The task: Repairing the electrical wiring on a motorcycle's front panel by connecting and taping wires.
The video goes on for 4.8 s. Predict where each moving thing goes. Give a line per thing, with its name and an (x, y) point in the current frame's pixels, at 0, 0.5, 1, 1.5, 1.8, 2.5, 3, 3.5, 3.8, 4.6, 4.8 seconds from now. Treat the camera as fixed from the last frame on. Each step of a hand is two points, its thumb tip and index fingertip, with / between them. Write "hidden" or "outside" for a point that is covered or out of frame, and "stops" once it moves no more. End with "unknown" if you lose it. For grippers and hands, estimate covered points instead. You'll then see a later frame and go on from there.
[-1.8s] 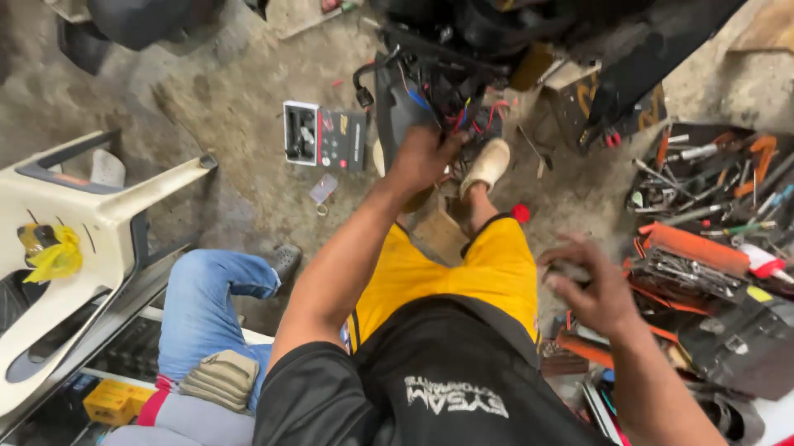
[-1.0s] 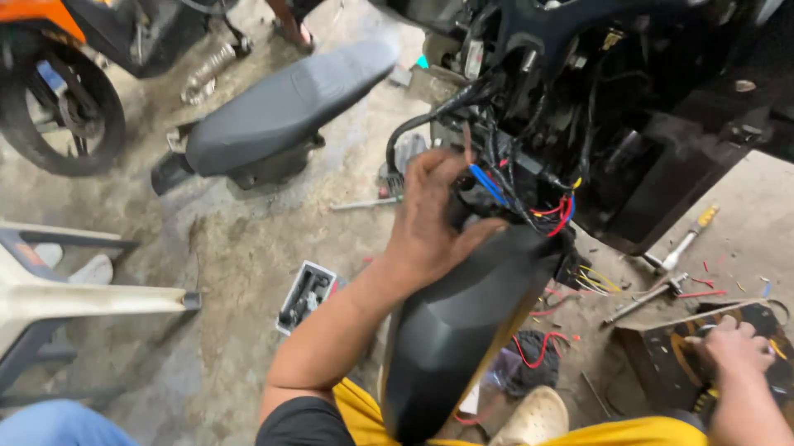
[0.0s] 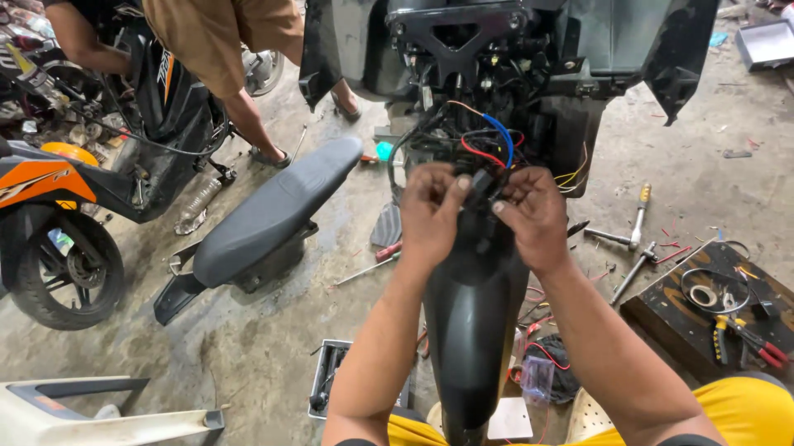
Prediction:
red and blue wire bundle: (491, 146) (484, 173) (474, 166) (455, 178) (455, 163) (453, 163) (473, 172) (487, 186) (486, 178) (467, 181) (463, 188)
left hand: (463, 177)/(451, 190) (499, 193)/(480, 170) (423, 124)/(435, 144) (433, 146)/(442, 156) (451, 134)/(455, 136) (449, 137)/(457, 147) (470, 135)/(467, 151) (463, 130)/(465, 148) (459, 132)/(461, 144) (455, 131)/(456, 137) (457, 129)/(460, 135)
right hand: (496, 202)/(515, 177) (492, 231)/(492, 198) (464, 136)/(474, 137) (463, 174)/(471, 151) (452, 163)/(468, 149) (461, 158)/(462, 146) (476, 188)/(478, 172) (514, 253)/(507, 250) (513, 256)/(499, 243) (456, 152)/(472, 151) (459, 166)/(482, 163)

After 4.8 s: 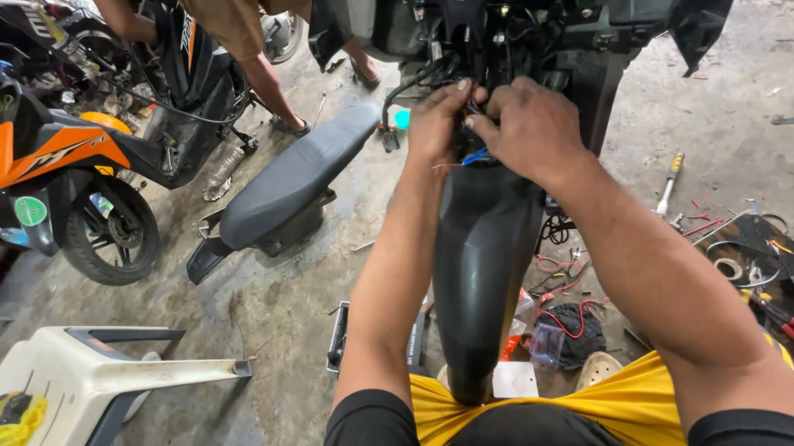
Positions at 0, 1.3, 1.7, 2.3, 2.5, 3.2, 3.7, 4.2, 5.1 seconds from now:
black electrical tape roll: (728, 269) (728, 269) (728, 269) (733, 255) (732, 263) (711, 359) outside (594, 363) (457, 7)
red and blue wire bundle: (474, 146) (493, 148) (410, 154) (413, 170) (427, 166) (483, 125) (497, 153) (497, 153) (484, 126)
left hand: (470, 83)/(474, 90) (455, 94)/(463, 88) (397, 109)/(402, 119) (388, 126)/(396, 133) (417, 123)/(418, 120) (463, 106)/(465, 109) (629, 431)/(653, 431) (563, 375)/(564, 360) (462, 118)/(464, 124)
right hand: (470, 122)/(495, 119) (543, 224)/(556, 165) outside/(786, 289) (689, 268)/(705, 279) (708, 266)/(719, 277) (679, 322)/(684, 313) outside/(657, 431) (594, 384)/(603, 360) (541, 113)/(552, 120)

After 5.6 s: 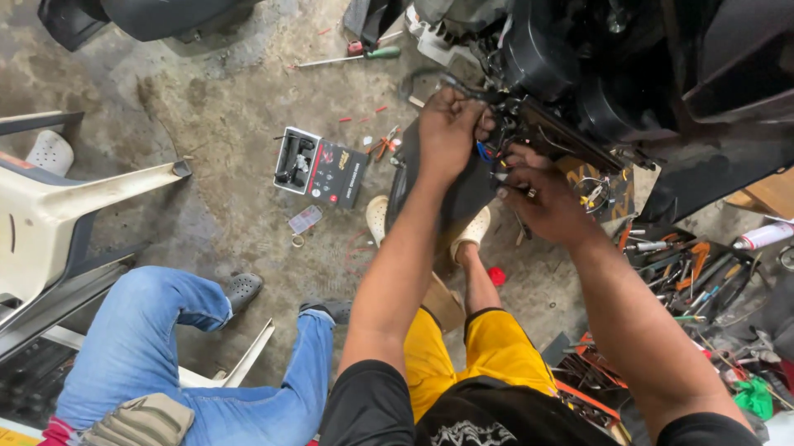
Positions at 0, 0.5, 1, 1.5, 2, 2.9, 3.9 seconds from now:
black electrical tape roll: (519, 183) (521, 187) (523, 190) (525, 193) hidden hidden (593, 226)
red and blue wire bundle: (493, 149) (512, 166) (500, 166) (497, 161) (505, 165) (496, 162) (513, 165)
left hand: (480, 101)/(479, 101) (493, 147)/(488, 132) (477, 136)/(482, 137) (485, 126)/(490, 130) (482, 126)/(488, 127) (498, 140)/(487, 128) (501, 139)/(502, 142)
right hand: (498, 192)/(510, 186) (536, 207)/(553, 187) (505, 182)/(520, 159) (489, 198)/(519, 150) (516, 176)/(521, 174) (505, 155)/(501, 156) (586, 220)/(596, 211)

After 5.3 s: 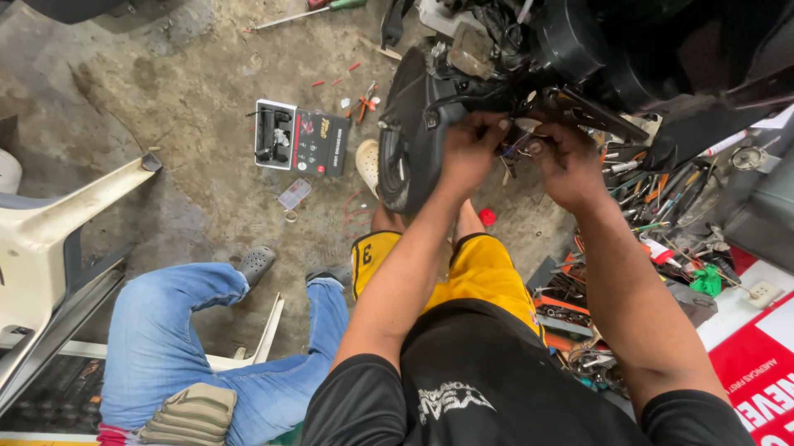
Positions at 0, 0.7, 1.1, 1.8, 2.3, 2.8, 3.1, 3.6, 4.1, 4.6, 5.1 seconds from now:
black electrical tape roll: (531, 144) hidden hidden (480, 105) (489, 112) (502, 125) (508, 132) (530, 130) (522, 130) (490, 108) (510, 118)
red and blue wire bundle: (510, 146) (515, 148) hidden hidden hidden hidden hidden (504, 125) (510, 140) (507, 146) hidden
left hand: (505, 121)/(505, 119) (504, 119)/(507, 127) (506, 111)/(507, 111) (509, 110)/(488, 106) (511, 120)/(476, 105) (505, 123)/(483, 95) (492, 112)/(501, 101) (498, 95)/(501, 101) (501, 113)/(496, 116) (515, 119)/(494, 112) (497, 125)/(502, 98)
right hand: (532, 138)/(530, 135) (516, 121)/(525, 123) (511, 107)/(508, 130) (512, 108)/(511, 115) (512, 126)/(503, 93) (499, 157)/(503, 131) (501, 153)/(508, 141) (522, 126)/(524, 133) (509, 101)/(528, 125) (513, 132)/(508, 110) (498, 147)/(503, 122)

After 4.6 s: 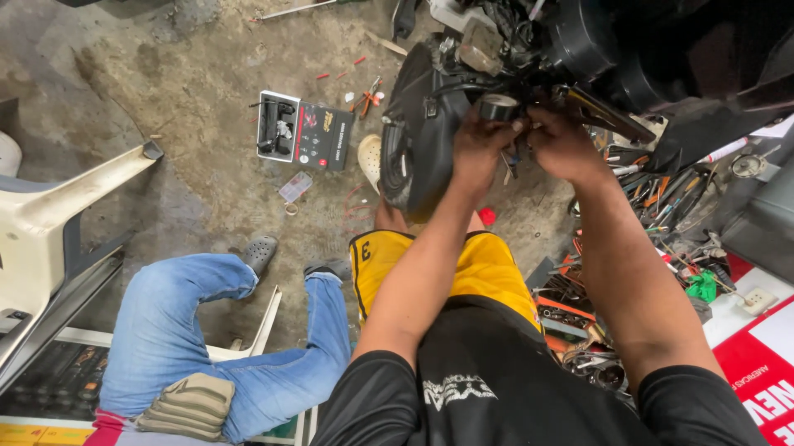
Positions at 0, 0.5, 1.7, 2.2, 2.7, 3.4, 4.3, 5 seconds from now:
black electrical tape roll: (499, 108) (519, 119) (532, 128) hidden hidden (507, 112) (507, 93) (515, 114)
red and blue wire bundle: (514, 146) hidden (510, 144) (515, 145) (518, 129) (523, 137) (521, 126) (523, 126)
left hand: (523, 120)/(502, 112) (506, 125)/(511, 99) (497, 131)/(493, 128) (508, 121)/(499, 111) (520, 121)/(499, 102) (499, 133)/(497, 89) (517, 160)/(481, 89) (499, 156)/(491, 106)
right hand: (521, 133)/(516, 111) (506, 147)/(512, 123) (548, 115)/(545, 117) (536, 124)/(526, 104) (510, 148)/(531, 112) (516, 161)/(545, 128) (539, 156)/(546, 130) (528, 149)/(535, 128)

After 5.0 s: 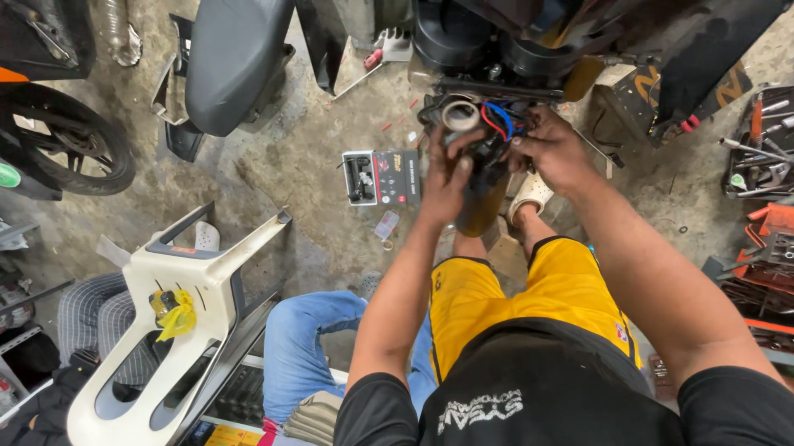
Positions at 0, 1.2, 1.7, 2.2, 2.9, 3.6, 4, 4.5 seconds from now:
black electrical tape roll: (460, 116) (443, 152) (456, 139) (457, 122) (476, 119) (469, 135) (463, 155) (478, 151)
red and blue wire bundle: (499, 121) (488, 143) (478, 134) (484, 132) (494, 147) (495, 136) (485, 138) hidden
left hand: (463, 158)/(435, 117) (465, 169)/(449, 174) (438, 127)/(436, 109) (469, 153)/(428, 141) (483, 150)/(461, 116) (478, 141)/(467, 100) (463, 160)/(473, 127) (465, 148)/(479, 126)
right hand: (509, 142)/(513, 119) (531, 155)/(529, 123) (482, 156)/(477, 129) (487, 154)/(482, 140) (492, 124)/(503, 144) (494, 128)/(498, 138) (488, 126)/(494, 127) (480, 163)/(477, 125)

